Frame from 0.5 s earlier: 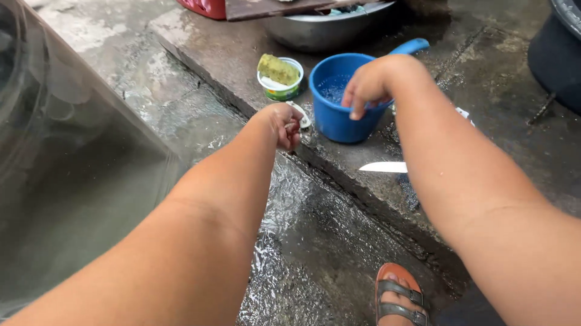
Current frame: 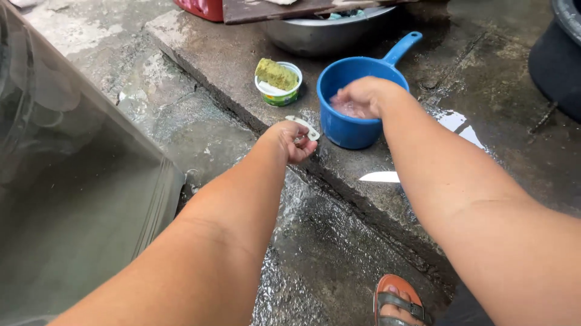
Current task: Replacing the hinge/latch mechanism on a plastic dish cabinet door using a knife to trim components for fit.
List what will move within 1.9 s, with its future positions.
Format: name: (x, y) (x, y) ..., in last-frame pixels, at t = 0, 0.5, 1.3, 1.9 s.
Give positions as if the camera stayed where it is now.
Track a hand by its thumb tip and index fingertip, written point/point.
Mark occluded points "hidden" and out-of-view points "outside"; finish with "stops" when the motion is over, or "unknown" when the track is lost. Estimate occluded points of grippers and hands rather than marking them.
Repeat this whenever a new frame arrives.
small white plastic latch: (304, 128) (320, 138) (349, 145) (339, 138)
blue plastic water dipper: (360, 101) (353, 99) (376, 97) (378, 93)
left hand: (307, 127)/(307, 130) (317, 132)/(316, 136) (341, 135)/(342, 134) (322, 131)/(313, 135)
right hand: (335, 94)/(331, 100) (324, 122)/(318, 93) (383, 117)/(372, 116) (358, 107)/(366, 103)

